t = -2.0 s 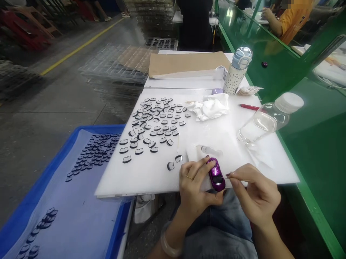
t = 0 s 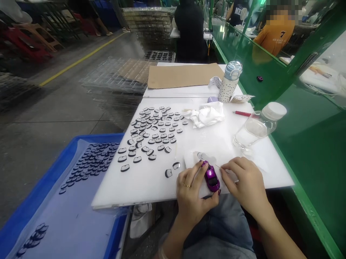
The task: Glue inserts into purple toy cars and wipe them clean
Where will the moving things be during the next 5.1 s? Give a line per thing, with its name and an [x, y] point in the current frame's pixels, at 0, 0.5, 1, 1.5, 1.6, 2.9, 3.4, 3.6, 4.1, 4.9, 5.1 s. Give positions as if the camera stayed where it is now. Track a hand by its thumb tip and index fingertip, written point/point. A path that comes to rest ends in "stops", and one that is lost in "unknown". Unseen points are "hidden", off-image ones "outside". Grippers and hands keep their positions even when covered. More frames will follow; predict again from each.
thin metal pin: [218, 166] [209, 140] [212, 143] stops
small white tissue: [250, 155] [250, 155] [254, 157] [258, 194] [252, 240] hidden [295, 115] [292, 132] [290, 135] [273, 165] [216, 191]
clear plastic bottle with white cap: [258, 127] [258, 127] [258, 127] [258, 127] [258, 127] [258, 127] [263, 130] [271, 129] [269, 133] [262, 127] [262, 127]
small dark window insert: [168, 173] [168, 173] [168, 173] [168, 173] [168, 173] [172, 179] [175, 178] [175, 178] [175, 184] [205, 186] [204, 188]
left hand: [214, 184]/[207, 166] [213, 184]/[208, 166] [212, 186]/[203, 167] [207, 217]/[207, 204] [236, 236]/[232, 219] [171, 186]/[176, 180] [171, 176]/[175, 180] [172, 177]/[176, 177] [175, 188]/[181, 177] [199, 186]/[207, 178] [202, 188]/[207, 179]
right hand: [223, 168]/[223, 170] [215, 145]/[214, 148] [250, 153]/[250, 155] [269, 183]/[262, 189] [261, 209]/[256, 220] unknown

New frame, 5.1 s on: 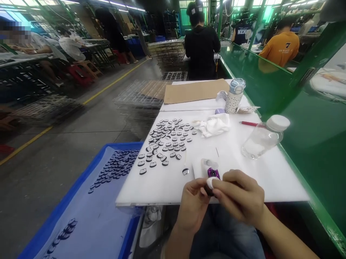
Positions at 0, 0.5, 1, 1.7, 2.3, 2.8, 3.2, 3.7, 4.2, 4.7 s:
purple toy car: [214, 174] [214, 174] [214, 174] [214, 174] [215, 180] stops
small white tissue: [211, 183] [210, 185] [226, 190] [238, 190] [235, 191] [235, 192] [235, 192] [234, 191] [251, 181] [266, 170]
small dark window insert: [208, 190] [208, 191] [214, 190] [217, 189] stops
left hand: [206, 189]/[212, 183] [210, 189]/[214, 185] [210, 190]/[214, 183] [217, 189]/[219, 183] [211, 185]/[216, 179] [211, 185]/[216, 178] [212, 185]/[215, 177] [214, 189]/[215, 177] [218, 199]/[215, 194] [216, 209]/[207, 191]
right hand: [219, 189]/[211, 188] [218, 194]/[213, 193] [228, 194]/[224, 192] [228, 183]/[229, 186] [224, 185]/[226, 189] [223, 184]/[225, 188] [223, 184]/[225, 188] [224, 185]/[226, 189] [248, 178]/[249, 180] [227, 181]/[235, 171]

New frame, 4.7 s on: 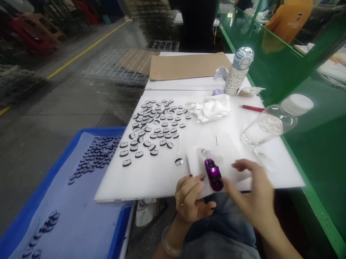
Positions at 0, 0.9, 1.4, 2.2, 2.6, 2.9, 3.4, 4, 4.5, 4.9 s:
purple toy car: hidden [307, 112] [305, 114] [289, 154] [212, 183] stops
clear glue syringe: [211, 155] [211, 155] [211, 155] [211, 155] [211, 155] [213, 155] [295, 186] [281, 183] [263, 171] [265, 176]
left hand: [215, 206]/[205, 186] [206, 187]/[210, 182] [204, 183]/[210, 182] [211, 179]/[213, 174] [209, 189]/[209, 182] [209, 189]/[207, 185] [221, 195]/[211, 171] [224, 199]/[213, 170] stops
right hand: [228, 174]/[237, 163] [317, 151]/[327, 147] [298, 117]/[303, 117] [292, 164]/[293, 153] [224, 174]/[212, 170] [220, 162]/[213, 157] [249, 176]/[242, 174] [332, 179]/[274, 199] [303, 160]/[258, 188] [322, 173]/[257, 192]

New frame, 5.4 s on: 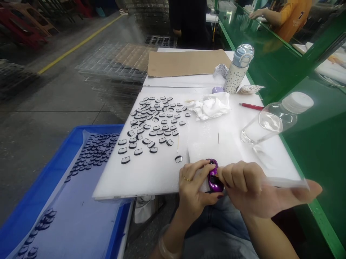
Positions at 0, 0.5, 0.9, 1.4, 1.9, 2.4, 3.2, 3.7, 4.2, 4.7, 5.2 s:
clear glue syringe: [270, 182] [276, 205] [283, 216] [262, 225] [225, 166] [211, 145] stops
thin metal pin: [218, 137] [218, 137] [218, 137] [218, 137] [218, 137] [226, 150] [246, 180] [229, 179] [216, 140] stops
small white tissue: [263, 155] [263, 155] [263, 155] [263, 155] [263, 155] [263, 155] [263, 155] [263, 155] [263, 155] [264, 151] [279, 154]
left hand: [225, 198]/[214, 166] [225, 197]/[215, 166] [226, 187]/[215, 166] [227, 183]/[217, 168] [232, 195]/[217, 169] [231, 193]/[217, 170] [230, 193]/[215, 171] [230, 192]/[216, 171] [223, 188]/[216, 171] [210, 191]/[203, 169] [178, 159]/[181, 155]
right hand: [277, 183]/[257, 193] [256, 195]/[258, 206] [295, 205]/[263, 216] [249, 205]/[258, 226] unknown

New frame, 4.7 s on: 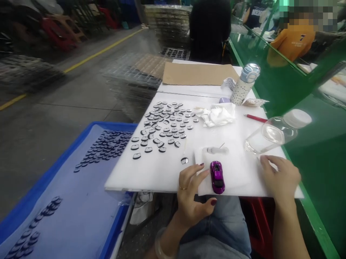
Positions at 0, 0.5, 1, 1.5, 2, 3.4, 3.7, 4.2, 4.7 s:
small white tissue: [266, 161] [280, 165] [243, 206] [236, 214] [242, 205] [221, 205] [233, 205] [245, 206] [231, 216]
small dark window insert: [184, 160] [185, 161] [190, 170] [198, 184] [212, 207] [213, 207] [214, 203] [212, 207] [211, 208]
left hand: [213, 192]/[207, 170] [184, 160]/[186, 157] [206, 200]/[216, 206] [224, 228]/[226, 211] [208, 209]/[214, 201] [214, 210]/[215, 198] [214, 207]/[214, 196] [214, 214]/[219, 203] [222, 224]/[224, 207]
right hand: [265, 156]/[265, 159] [297, 158]/[291, 164] [240, 204]/[233, 207] [230, 219]/[230, 220] [238, 212]/[233, 206] [224, 213]/[218, 205] [234, 212]/[227, 206] [247, 190]/[241, 205] [225, 218]/[228, 222]

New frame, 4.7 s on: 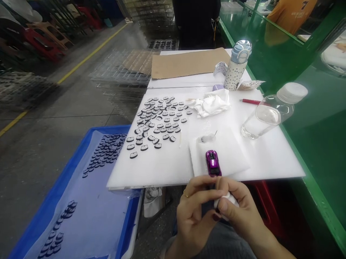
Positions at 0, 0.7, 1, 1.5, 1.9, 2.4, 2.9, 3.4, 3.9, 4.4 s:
small white tissue: [226, 201] [231, 196] [218, 195] [246, 171] [281, 185] [258, 181] [232, 170] [230, 171] [230, 172] [234, 171]
small dark window insert: [205, 195] [203, 196] [201, 195] [198, 186] [191, 190] [195, 191] [217, 172] stops
left hand: [218, 210]/[218, 193] [201, 203]/[207, 189] [201, 202]/[203, 188] [201, 191]/[197, 181] [189, 191]/[195, 178] [196, 195]/[200, 181] [215, 173]/[219, 164] [210, 171]/[215, 160] [208, 168]/[214, 161] [211, 178]/[216, 162]
right hand: [218, 204]/[225, 207] [232, 199]/[224, 199] [218, 198]/[216, 203] [259, 172]/[255, 173] [293, 167]/[287, 180] [252, 177]/[252, 184] [225, 168]/[222, 169] [222, 169]/[221, 171] [220, 169]/[222, 173] [227, 170]/[225, 170]

